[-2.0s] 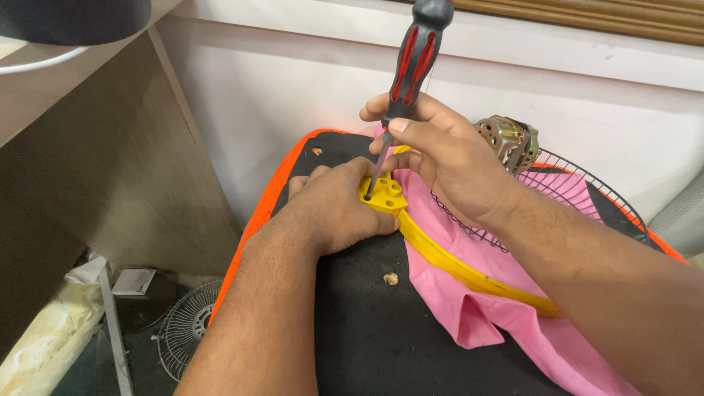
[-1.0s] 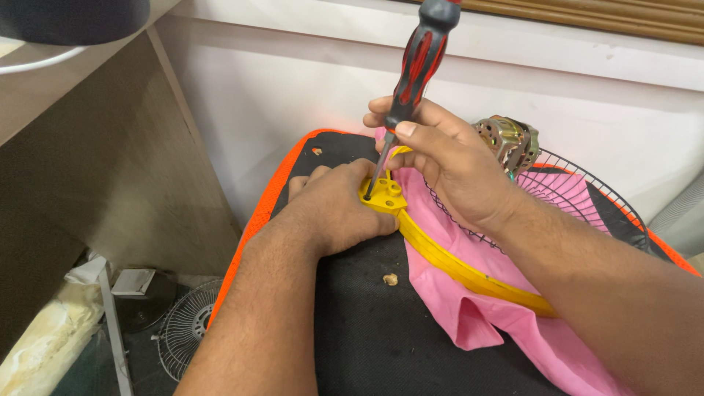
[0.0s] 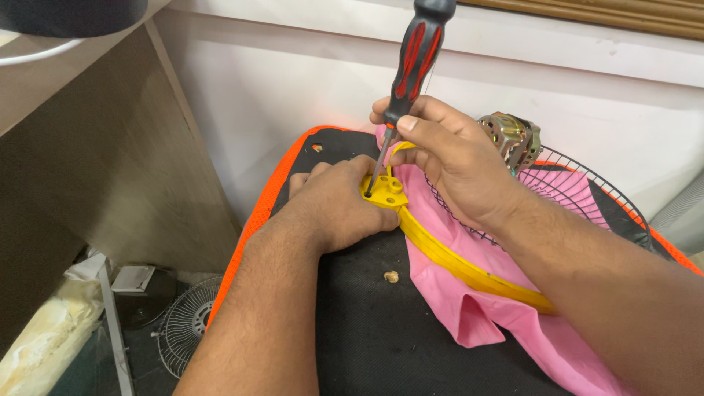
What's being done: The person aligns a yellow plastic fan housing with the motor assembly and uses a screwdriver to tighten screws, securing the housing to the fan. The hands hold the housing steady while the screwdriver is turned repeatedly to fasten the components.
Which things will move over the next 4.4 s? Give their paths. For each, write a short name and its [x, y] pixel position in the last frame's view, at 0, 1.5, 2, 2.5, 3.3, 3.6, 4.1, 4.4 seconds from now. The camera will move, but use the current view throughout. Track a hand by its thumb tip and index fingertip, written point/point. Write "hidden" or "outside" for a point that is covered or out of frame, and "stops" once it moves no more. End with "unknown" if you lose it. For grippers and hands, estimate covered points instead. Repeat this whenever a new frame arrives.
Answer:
red and black screwdriver: [405, 93] [404, 95] [405, 95] [403, 94] [401, 93] [408, 93] [420, 85] [422, 77]
right hand: [407, 122]/[381, 112] [403, 122]/[384, 116] [406, 121]/[378, 114] [401, 121]/[382, 113] [402, 120]/[374, 114] [398, 122]/[393, 114] [411, 109]/[406, 97] [412, 100]/[411, 89]

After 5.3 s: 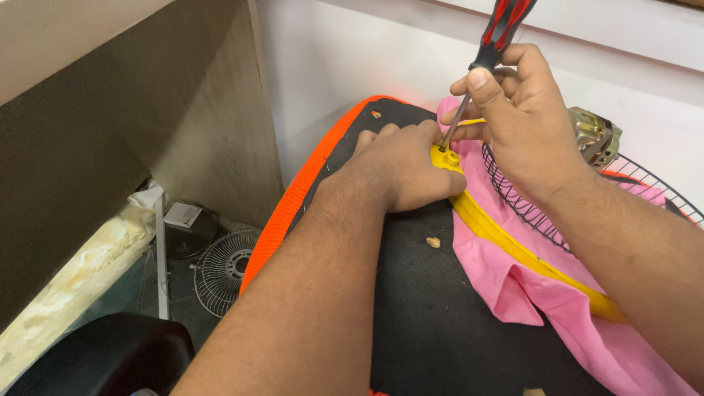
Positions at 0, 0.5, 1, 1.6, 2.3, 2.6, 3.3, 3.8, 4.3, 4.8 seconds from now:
red and black screwdriver: [489, 53] [490, 54] [503, 53] [506, 50] [503, 51] stops
right hand: [480, 74]/[484, 63] [493, 62]/[471, 44] [480, 69]/[491, 66] [490, 66]/[486, 66] [507, 72]/[474, 59] [489, 69]/[484, 67] [497, 70]/[471, 61] [498, 72]/[480, 61] [498, 72]/[475, 64] [491, 69]/[480, 64]

